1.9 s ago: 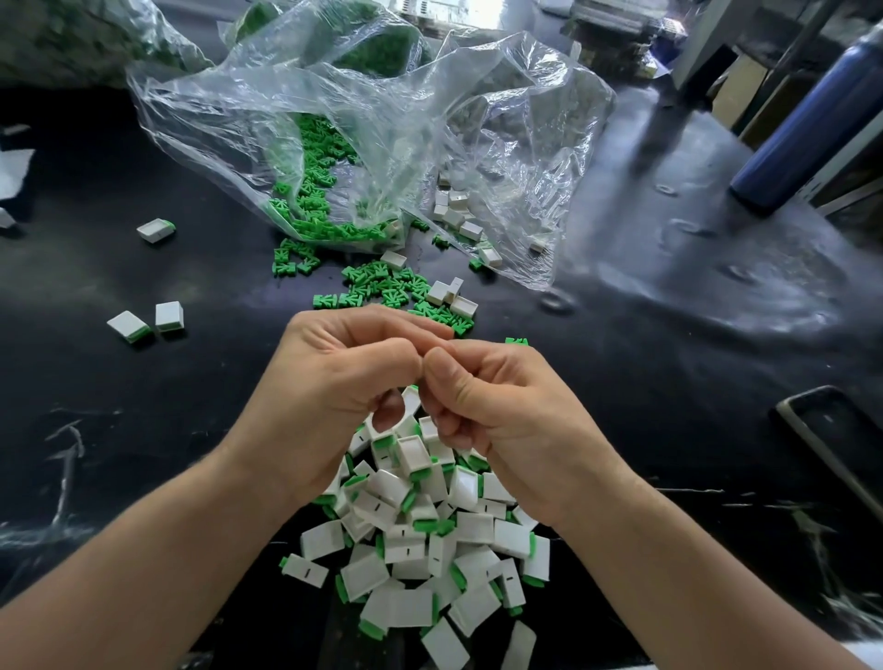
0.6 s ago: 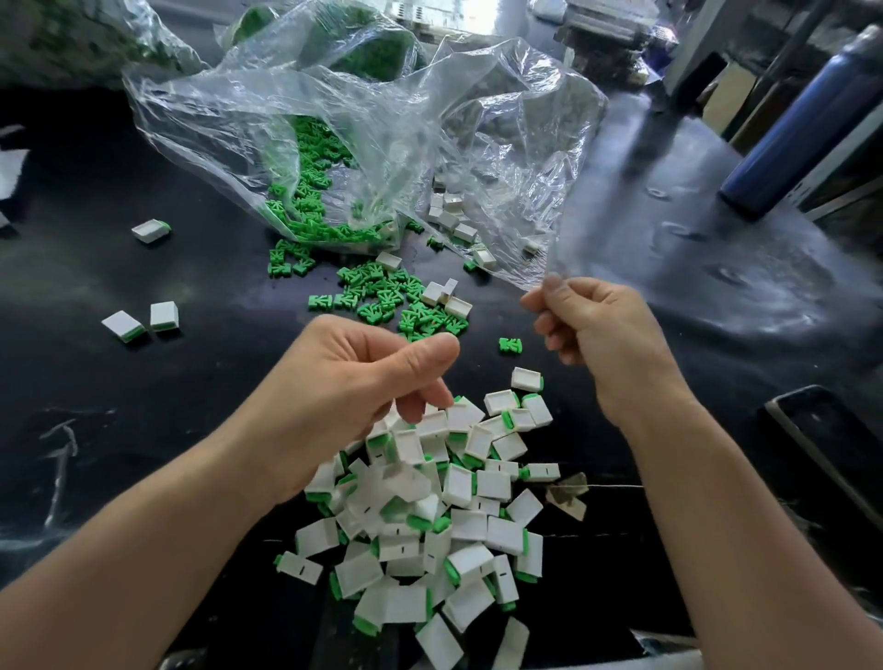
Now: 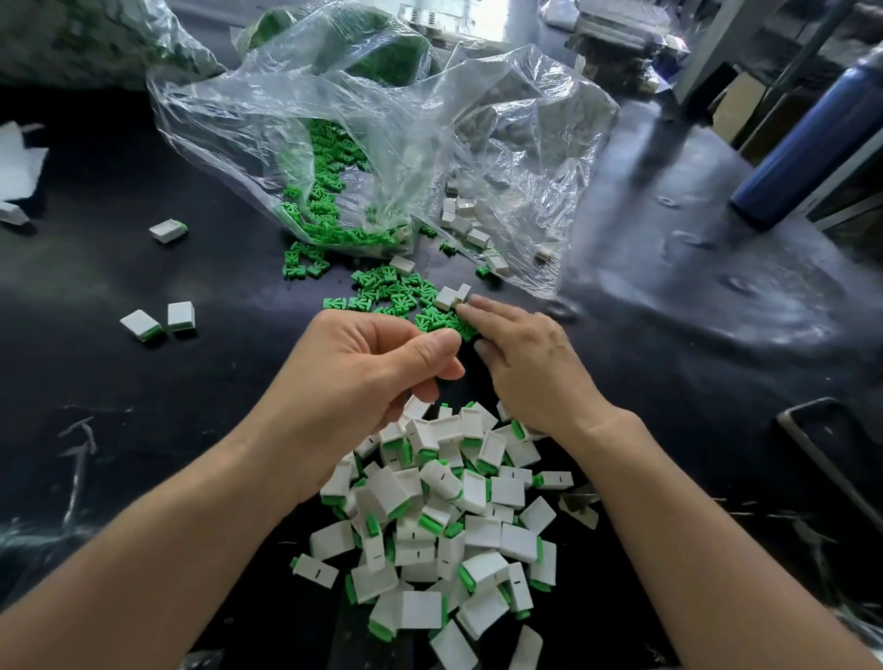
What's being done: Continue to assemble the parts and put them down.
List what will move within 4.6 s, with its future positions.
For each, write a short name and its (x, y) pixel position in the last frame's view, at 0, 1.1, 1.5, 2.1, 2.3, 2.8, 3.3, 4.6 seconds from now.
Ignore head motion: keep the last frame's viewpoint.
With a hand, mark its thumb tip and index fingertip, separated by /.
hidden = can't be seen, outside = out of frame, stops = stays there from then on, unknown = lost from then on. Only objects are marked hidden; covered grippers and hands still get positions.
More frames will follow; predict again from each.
white plastic housing: hidden (535, 356) (527, 352) (458, 365) (455, 347) (441, 344) (438, 338) (448, 354)
green plastic clip: hidden (517, 360) (509, 357) (470, 365) (452, 369) (490, 336) (468, 344) (460, 352)
left hand: (465, 339)/(476, 376) (466, 341)/(474, 375) (470, 353)/(474, 373) (479, 367)/(472, 335) (451, 345)/(459, 312) (446, 348)/(466, 321) (437, 339)/(449, 325) (454, 356)/(459, 360)
right hand: (476, 334)/(453, 296) (515, 354)/(512, 342) (515, 349)/(504, 347) (428, 374)/(453, 349) (446, 371)/(453, 337) (463, 339)/(470, 327) (461, 340)/(469, 328) (449, 354)/(462, 347)

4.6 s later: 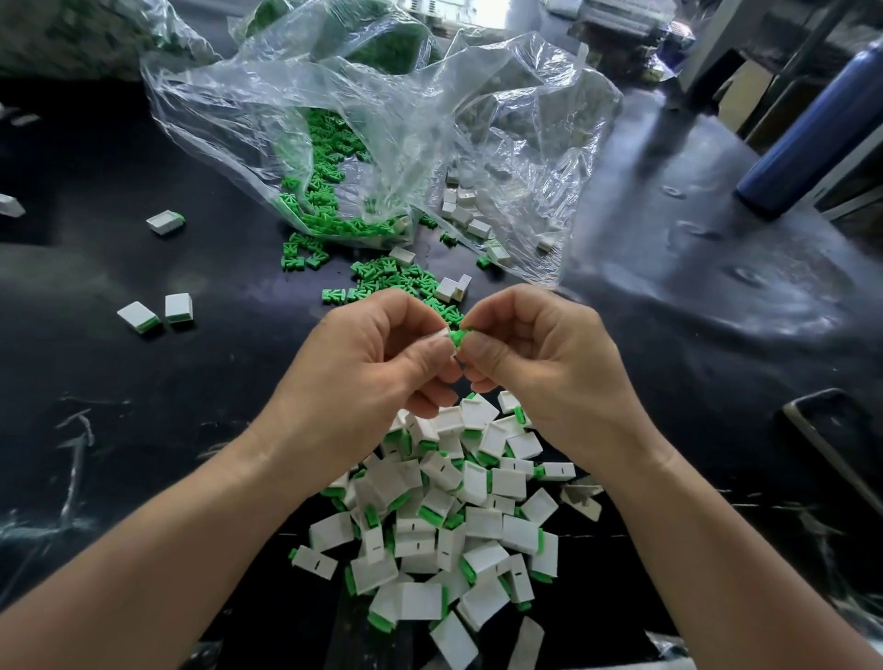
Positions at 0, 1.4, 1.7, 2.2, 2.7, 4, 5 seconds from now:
white plastic housing: (444, 340) (435, 365) (439, 347) (448, 344) hidden hidden hidden
green plastic clip: (457, 337) (450, 366) (464, 345) (471, 347) (462, 355) (465, 340) hidden
left hand: (453, 346)/(458, 350) (441, 378)/(439, 381) (457, 367)/(452, 360) (471, 367)/(477, 340) (473, 382)/(487, 360) (486, 367)/(499, 355) (455, 355)/(493, 348)
right hand: (448, 344)/(461, 337) (443, 366)/(479, 392) (449, 353)/(464, 388) (471, 299)/(406, 390) (463, 296)/(374, 386) (456, 288)/(405, 380) (444, 327)/(433, 393)

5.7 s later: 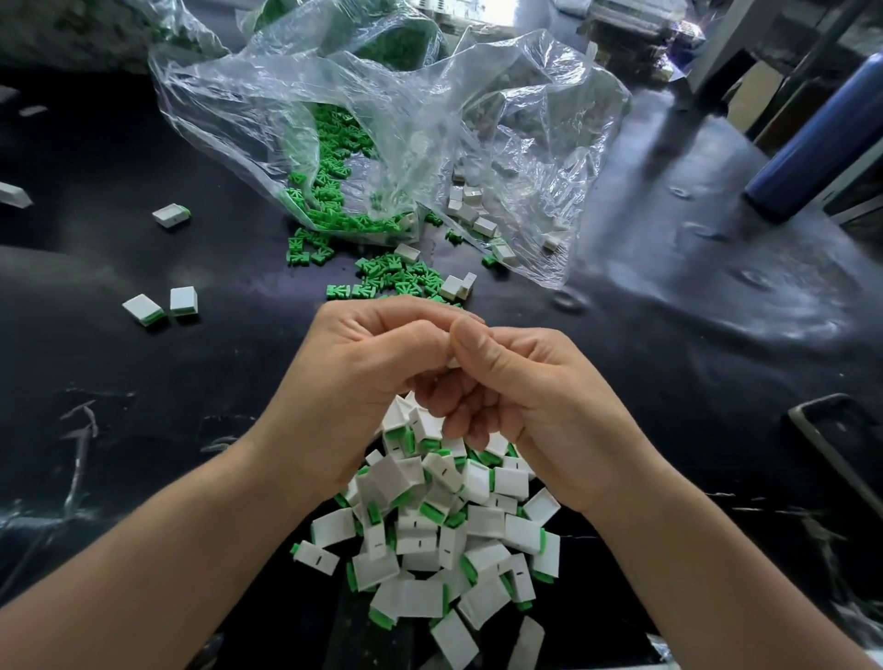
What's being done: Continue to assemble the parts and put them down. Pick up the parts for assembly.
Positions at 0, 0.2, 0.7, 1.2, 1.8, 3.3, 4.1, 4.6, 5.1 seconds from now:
white plastic housing: hidden (449, 356) (408, 458) stops
green plastic clip: hidden (451, 334) (430, 460) stops
white plastic housing: (466, 285) (466, 285) (466, 285) (471, 295) (435, 314) (440, 332) (445, 363) (452, 328) hidden
green plastic clip: hidden hidden hidden hidden hidden (463, 328) (458, 366) (477, 331) (465, 334)
left hand: (475, 366)/(506, 359) (459, 361)/(500, 345) (461, 308)/(460, 348) (440, 293)/(447, 343) (451, 330)/(455, 312) (468, 354)/(468, 343) (459, 377)/(462, 374) (482, 360)/(482, 328) (480, 364)/(490, 347)
right hand: (444, 326)/(423, 392) (465, 316)/(417, 393) (503, 309)/(497, 306) (490, 305)/(464, 275) (419, 344)/(447, 326) (457, 336)/(461, 315) (452, 366)/(450, 365) (495, 290)/(442, 358) (475, 307)/(432, 388)

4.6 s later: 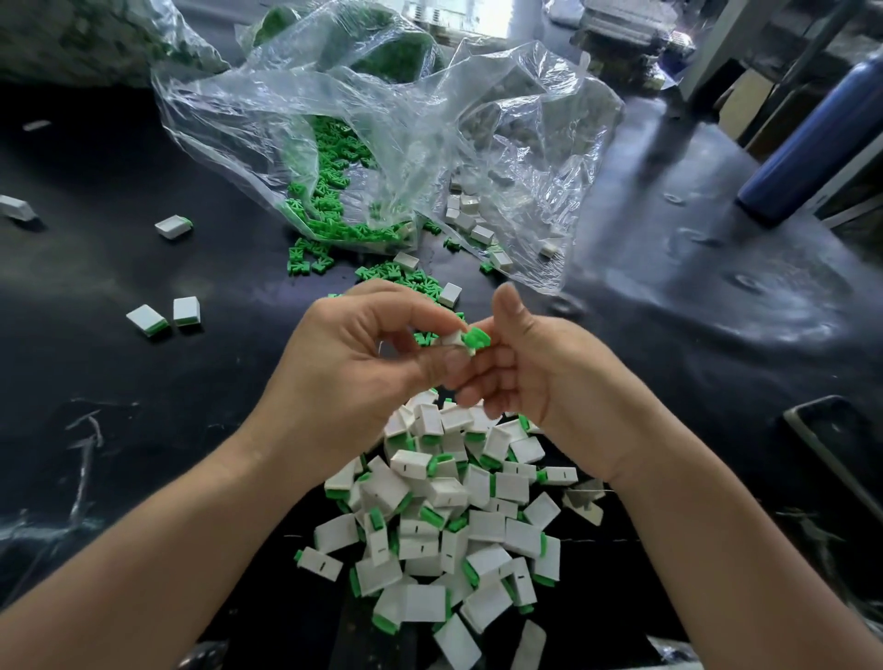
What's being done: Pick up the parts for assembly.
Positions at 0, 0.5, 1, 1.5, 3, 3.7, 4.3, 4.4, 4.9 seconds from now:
white plastic housing: (453, 340) hidden hidden hidden hidden hidden hidden hidden (432, 360)
green plastic clip: (476, 338) (464, 342) (465, 345) hidden hidden hidden (442, 353) (442, 351) (446, 346)
left hand: (481, 366)/(481, 335) (479, 371)/(489, 354) (464, 352)/(494, 344) (456, 364)/(491, 359) (449, 366)/(482, 367) (458, 372)/(482, 371) (438, 367)/(471, 369) (439, 367)/(473, 367) (450, 359)/(484, 366)
right hand: (493, 298)/(441, 365) (474, 315)/(432, 394) (463, 293)/(419, 398) (448, 327)/(422, 397) (448, 339)/(441, 408) (445, 340)/(436, 403) (445, 345)/(428, 397) (445, 344)/(429, 400) (444, 328)/(417, 390)

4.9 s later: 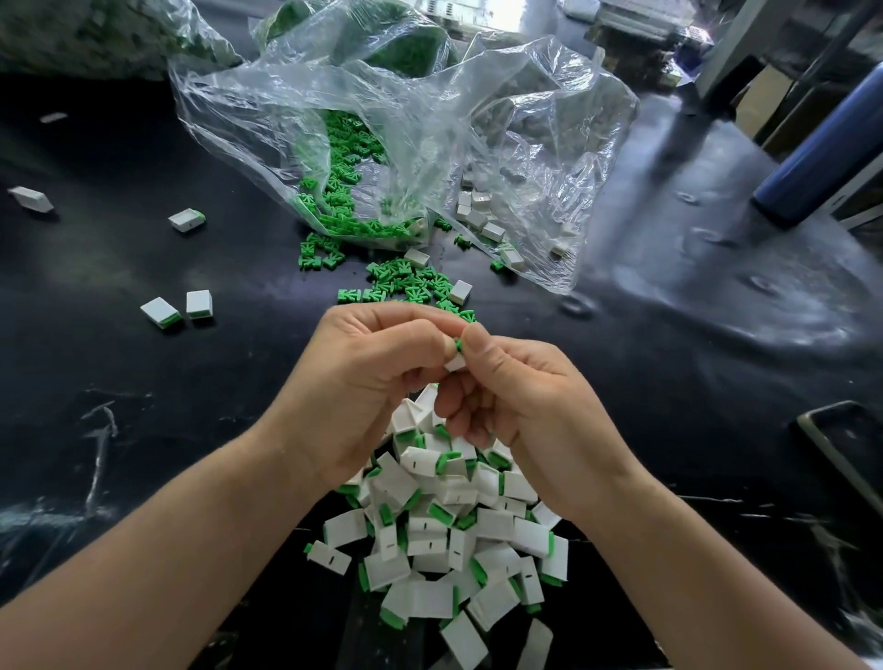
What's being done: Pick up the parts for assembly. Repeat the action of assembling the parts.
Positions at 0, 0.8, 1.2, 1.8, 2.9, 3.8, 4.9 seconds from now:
white plastic housing: (459, 292) (459, 292) (459, 292) (459, 292) (459, 292) (466, 307) (443, 336)
left hand: (462, 358)/(496, 366) (462, 346)/(494, 335) (460, 356)/(493, 341) (462, 352)/(508, 342) (489, 335)/(487, 362) (463, 336)/(461, 284) (474, 358)/(473, 327)
right hand: (457, 326)/(428, 388) (482, 318)/(420, 387) (468, 335)/(424, 385) (463, 343)/(448, 386) (529, 291)/(521, 330) (457, 326)/(451, 303) (483, 320)/(482, 304)

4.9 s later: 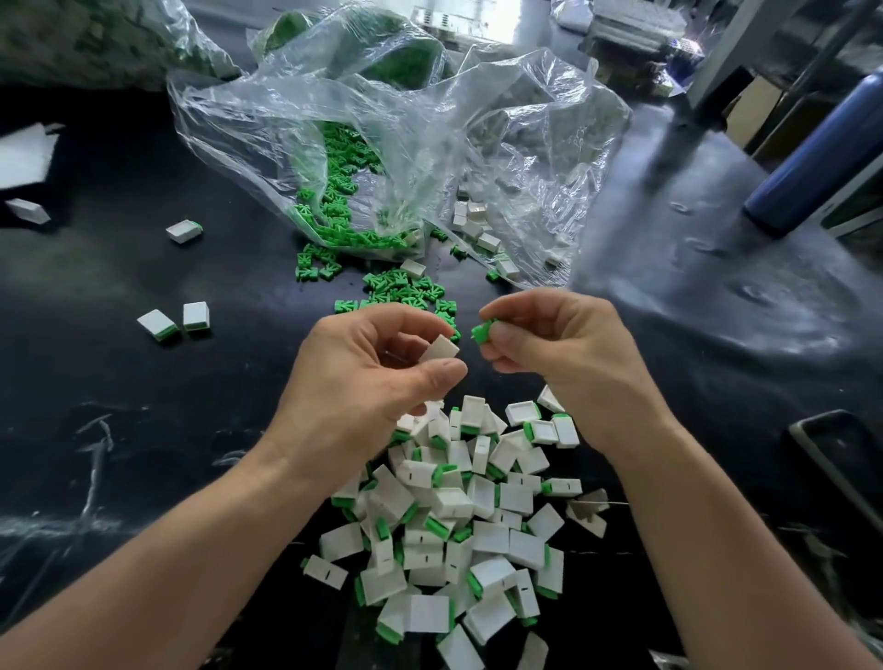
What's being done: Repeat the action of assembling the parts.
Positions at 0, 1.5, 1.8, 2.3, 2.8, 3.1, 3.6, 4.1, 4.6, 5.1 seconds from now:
white plastic housing: (439, 351) (457, 368) (460, 350) (470, 345) (468, 355) hidden hidden hidden hidden hidden
green plastic clip: (481, 332) (464, 366) (467, 345) (480, 337) (474, 344) hidden hidden hidden hidden hidden
left hand: (469, 370)/(468, 341) (473, 382)/(468, 374) (471, 368)/(468, 353) (479, 359)/(480, 331) (475, 363)/(477, 335) (476, 377)/(495, 344) (481, 386)/(495, 354) (475, 391)/(496, 360) (479, 383)/(498, 346) (474, 399)/(490, 363)
right hand: (478, 332)/(477, 317) (455, 369)/(462, 370) (452, 356)/(461, 352) (499, 303)/(444, 359) (481, 304)/(424, 389) (463, 325)/(443, 400) (460, 340)/(412, 399) (456, 337)/(396, 385) (461, 340)/(444, 411) (457, 328)/(403, 397)

